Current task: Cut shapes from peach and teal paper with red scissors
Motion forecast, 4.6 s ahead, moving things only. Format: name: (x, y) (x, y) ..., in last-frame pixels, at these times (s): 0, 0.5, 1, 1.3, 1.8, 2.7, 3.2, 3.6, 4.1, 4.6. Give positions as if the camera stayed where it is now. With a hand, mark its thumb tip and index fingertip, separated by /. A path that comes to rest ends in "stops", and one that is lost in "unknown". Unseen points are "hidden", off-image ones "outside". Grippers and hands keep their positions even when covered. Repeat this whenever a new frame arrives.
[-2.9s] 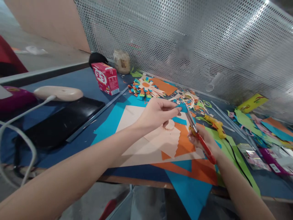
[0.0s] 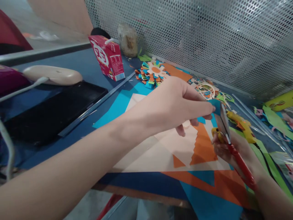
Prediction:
red-handled scissors: hidden (232, 142) (233, 141) (232, 141) (229, 139) (232, 138) (244, 136) (229, 139) (225, 142) hidden
small teal paper piece: (215, 106) (223, 104) (227, 103) (228, 104) (226, 106) (209, 132) (223, 133) (226, 105) (224, 108) (223, 108)
left hand: (212, 110)/(207, 121) (223, 107)/(224, 119) (225, 106)/(231, 115) (237, 109)/(231, 120) (236, 115)/(229, 127) (204, 138)/(197, 141) (237, 143)/(213, 135) (242, 112)/(217, 109) (232, 114)/(212, 108) (219, 112)/(216, 113)

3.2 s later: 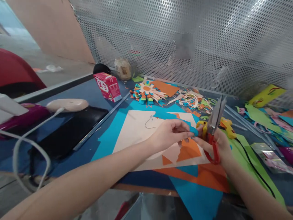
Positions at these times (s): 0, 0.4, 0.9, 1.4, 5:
red-handled scissors: (212, 131) (204, 136) (202, 139) hidden (201, 137)
small teal paper piece: (194, 131) (185, 112) (186, 114) (187, 113) (188, 115)
left hand: (201, 137)/(189, 134) (192, 115)/(182, 115) (190, 117)/(179, 114) (185, 117)/(184, 117) (184, 118)/(185, 120)
right hand: (190, 137)/(198, 134) (189, 138)/(194, 134) (186, 141)/(191, 138) unknown

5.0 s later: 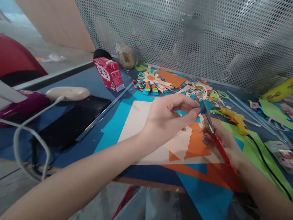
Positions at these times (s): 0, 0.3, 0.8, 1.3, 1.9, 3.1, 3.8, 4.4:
red-handled scissors: (213, 133) (213, 133) (214, 133) (214, 134) (215, 132) (215, 134) (216, 129) (216, 128)
small teal paper piece: (203, 107) (205, 106) (201, 106) (200, 106) (203, 107) (204, 109) (201, 105) (194, 105)
left hand: (198, 111)/(199, 113) (200, 111)/(197, 112) (201, 112)/(196, 111) (210, 104)/(192, 106) (202, 109)/(193, 111) (208, 111)/(198, 122) (201, 108)/(201, 112) (197, 108)/(196, 103)
right hand: (196, 137)/(204, 135) (197, 137)/(204, 135) (197, 136)/(203, 134) (198, 136)/(203, 135) (199, 134)/(204, 135) (199, 136)/(204, 137) (202, 131)/(204, 134) (200, 131)/(207, 133)

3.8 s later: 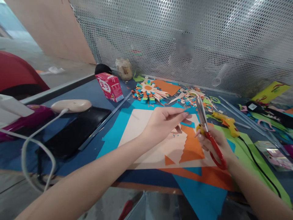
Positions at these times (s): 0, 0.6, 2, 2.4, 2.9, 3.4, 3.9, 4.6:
small teal paper piece: (191, 111) (185, 112) (190, 104) (192, 108) (192, 108) (191, 109) (187, 113) (188, 114)
left hand: (190, 114)/(192, 118) (188, 114)/(187, 110) (187, 109)/(185, 100) (190, 113)/(184, 99) (192, 114)/(183, 103) (189, 114)/(183, 106) (188, 117)/(184, 108) (194, 119)/(187, 110)

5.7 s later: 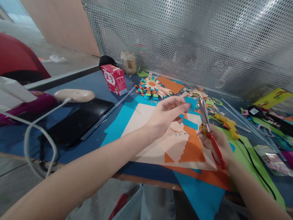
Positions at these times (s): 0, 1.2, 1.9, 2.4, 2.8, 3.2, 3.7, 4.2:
red-handled scissors: (208, 131) (208, 135) (209, 135) (209, 134) (210, 136) (210, 137) (208, 136) (209, 134)
small teal paper piece: (191, 104) (197, 106) (197, 106) (195, 110) (196, 112) (198, 114) (193, 109) (188, 102)
left hand: (192, 105)/(184, 105) (197, 111)/(192, 112) (195, 112)/(192, 112) (196, 115)/(191, 118) (199, 116)/(193, 121) (203, 118)/(196, 124) (198, 112)/(191, 118) (192, 106)/(179, 107)

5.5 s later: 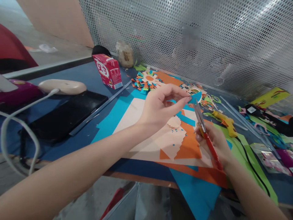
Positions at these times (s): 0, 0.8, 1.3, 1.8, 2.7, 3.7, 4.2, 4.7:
red-handled scissors: (205, 133) (206, 133) (207, 132) (207, 132) (208, 132) (208, 130) (213, 127) hidden
small teal paper piece: (196, 98) (199, 102) (199, 101) (197, 101) (197, 106) (197, 105) (196, 129) (198, 125)
left hand: (192, 100)/(186, 98) (194, 104)/(187, 100) (193, 104)/(187, 101) (196, 106)/(187, 100) (190, 105)/(189, 107) (188, 106)/(188, 109) (193, 128)/(191, 132) (194, 127)/(193, 127)
right hand: (193, 135)/(198, 137) (192, 136)/(198, 139) (191, 136)/(198, 140) (193, 135)/(198, 138) (194, 134)/(198, 138) (195, 130)/(199, 136) (191, 131)/(199, 129) unknown

